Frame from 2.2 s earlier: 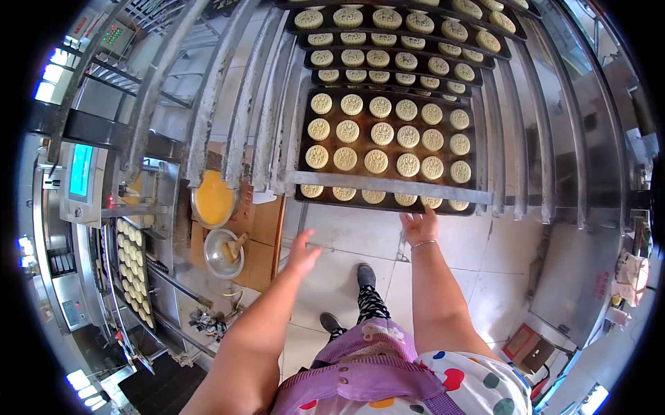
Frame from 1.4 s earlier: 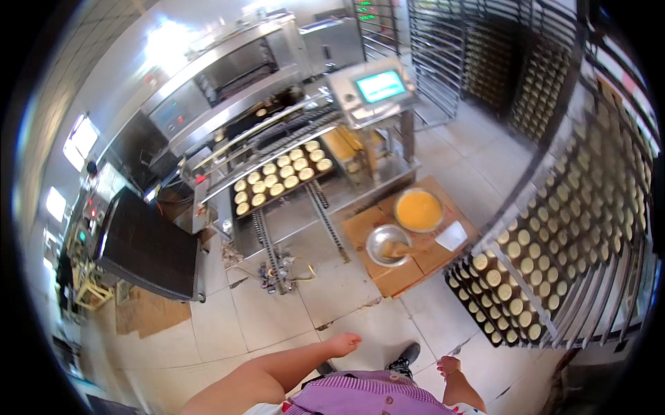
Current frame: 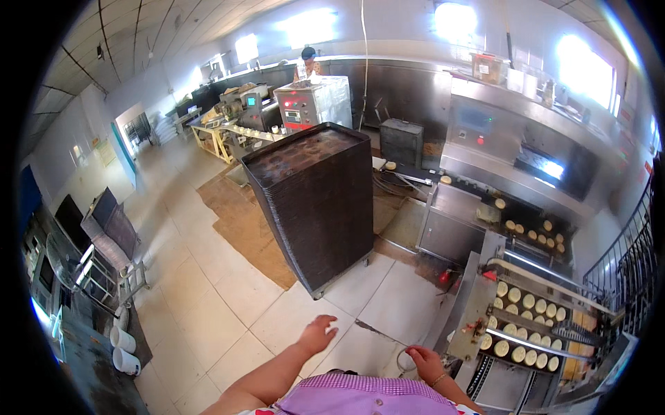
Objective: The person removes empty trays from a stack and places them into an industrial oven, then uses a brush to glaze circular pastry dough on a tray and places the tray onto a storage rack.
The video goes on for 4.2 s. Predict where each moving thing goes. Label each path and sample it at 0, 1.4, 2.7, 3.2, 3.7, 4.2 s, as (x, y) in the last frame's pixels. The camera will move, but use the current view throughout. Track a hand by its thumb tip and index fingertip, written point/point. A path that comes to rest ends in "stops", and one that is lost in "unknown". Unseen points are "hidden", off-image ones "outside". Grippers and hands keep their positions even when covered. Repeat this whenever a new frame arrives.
empty dark baking tray: (304, 153) (312, 172) (544, 174) (548, 162) hidden hidden
empty dark baking tray: hidden (292, 155) (292, 155) (292, 155) (292, 155) (302, 170)
left hand: (337, 331)/(335, 321) (278, 209)/(276, 201) (512, 175)/(515, 168) (481, 174)/(483, 171) (395, 156)/(397, 149) (289, 191)/(287, 188)
right hand: (412, 352)/(409, 350) (356, 167)/(352, 171) (554, 203)/(569, 211) (533, 163)/(545, 173) (482, 182)/(481, 181) (385, 174)/(382, 175)

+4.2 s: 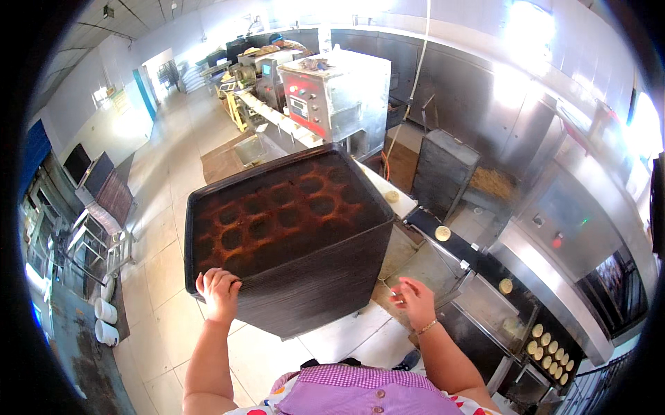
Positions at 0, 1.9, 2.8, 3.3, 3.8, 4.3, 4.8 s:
empty dark baking tray: (286, 216) (616, 287) hidden hidden hidden hidden hidden
empty dark baking tray: hidden hidden (303, 210) (279, 217) (311, 285) (567, 340) (618, 315)
left hand: (238, 285)/(235, 281) (555, 307)/(559, 302) (285, 265)/(282, 247) (220, 282)/(215, 279) (208, 333)/(217, 296) (510, 334)/(525, 302) (598, 301)/(606, 282)
right hand: (405, 285)/(400, 279) (605, 294)/(609, 309) (475, 294)/(470, 291) (374, 278)/(370, 273) (429, 336)/(419, 315) (553, 393)/(570, 396) unknown

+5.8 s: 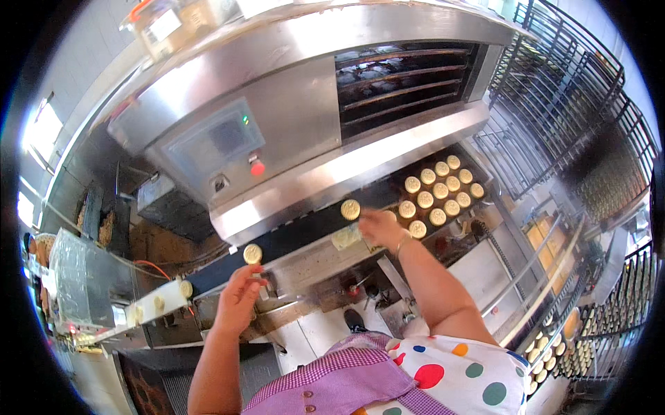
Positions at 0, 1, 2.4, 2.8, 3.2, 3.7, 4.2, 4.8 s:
empty dark baking tray: (148, 390) (148, 390) (165, 408) (164, 412) outside (244, 408) (463, 218) (410, 61)
left hand: (258, 287)/(258, 268) outside outside outside outside outside (371, 264)/(362, 197) (329, 205)/(327, 184)
right hand: (361, 222)/(361, 215) (403, 320)/(399, 309) (401, 317)/(400, 310) (392, 320)/(393, 309) outside (332, 383)/(320, 372) (508, 261)/(539, 237) (395, 68)/(427, 72)

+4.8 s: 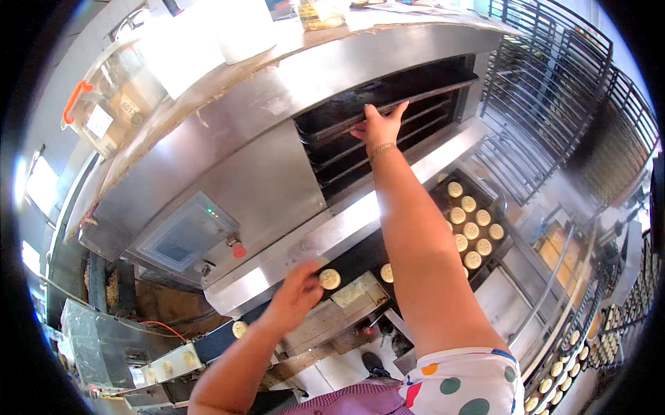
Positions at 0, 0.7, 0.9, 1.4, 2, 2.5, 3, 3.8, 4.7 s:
wooden-handled pastry brush: hidden hidden hidden hidden (587, 360) (587, 360) (587, 360) (580, 352) (603, 321)
round embossed pastry: hidden hidden hidden hidden hidden hidden (563, 413) (549, 409) (535, 414)
left hand: (318, 290)/(313, 264) (293, 399)/(289, 400) outside outside outside outside (545, 413)/(546, 407) (542, 406)/(540, 402) (539, 414)/(538, 412)
right hand: (370, 109)/(408, 104) (325, 309)/(324, 292) (344, 407)/(340, 392) outside unknown

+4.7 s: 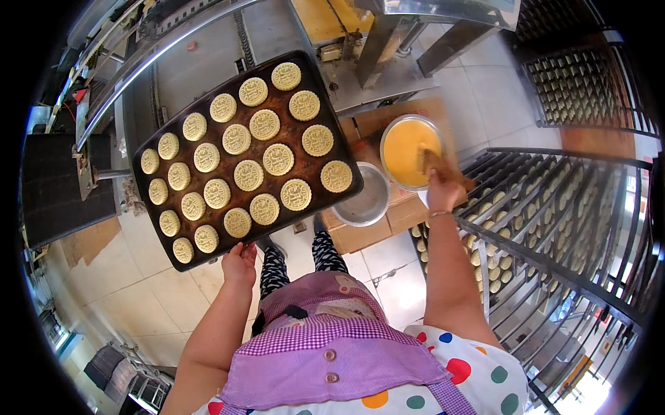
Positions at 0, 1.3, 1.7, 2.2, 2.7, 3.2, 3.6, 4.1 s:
wooden-handled pastry brush: (443, 169) (253, 123) (284, 86) (207, 122) (183, 182) (244, 144) (341, 97) (434, 146)
left hand: (239, 244)/(241, 239) (237, 273)/(243, 275) (209, 286)/(212, 284) (202, 288)/(205, 286) (202, 286)/(204, 283) (208, 286)/(209, 283) (221, 288)/(220, 283) (253, 283)/(251, 277)
right hand: (434, 174)/(441, 160) (244, 134)/(252, 117) (276, 96)/(283, 88) (200, 128)/(210, 120) (183, 197)/(192, 181) (241, 158)/(250, 156) (329, 109)/(342, 99) (423, 145)/(427, 146)

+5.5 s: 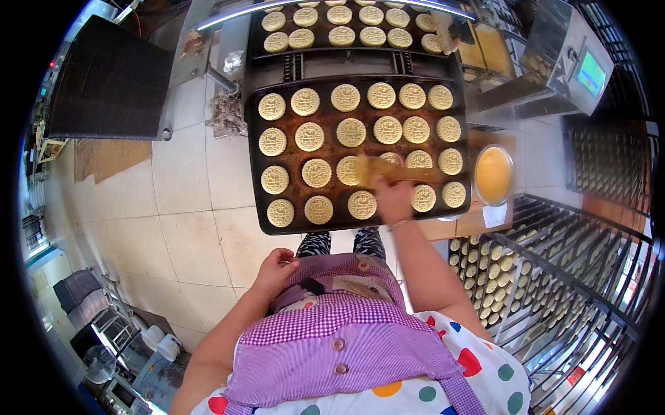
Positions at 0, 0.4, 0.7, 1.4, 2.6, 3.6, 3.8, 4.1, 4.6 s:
wooden-handled pastry brush: (393, 172) (362, 173) (416, 161) (457, 208) (264, 197) (327, 207) (380, 131) (392, 201) (442, 208)
left hand: (297, 264)/(293, 255) (281, 266)/(278, 257) (276, 270)/(272, 262) (282, 272)/(278, 263) (267, 286)/(264, 281) (309, 238)/(309, 234) (305, 234)/(302, 231) (303, 233)/(297, 231) (298, 235)/(294, 232)
right hand: (380, 178)/(395, 158) (343, 179)/(358, 157) (404, 163)/(414, 161) (437, 207)/(447, 198) (264, 204)/(266, 196) (323, 216)/(328, 209) (379, 138)/(389, 143) (386, 208)/(379, 196) (443, 210)/(435, 200)

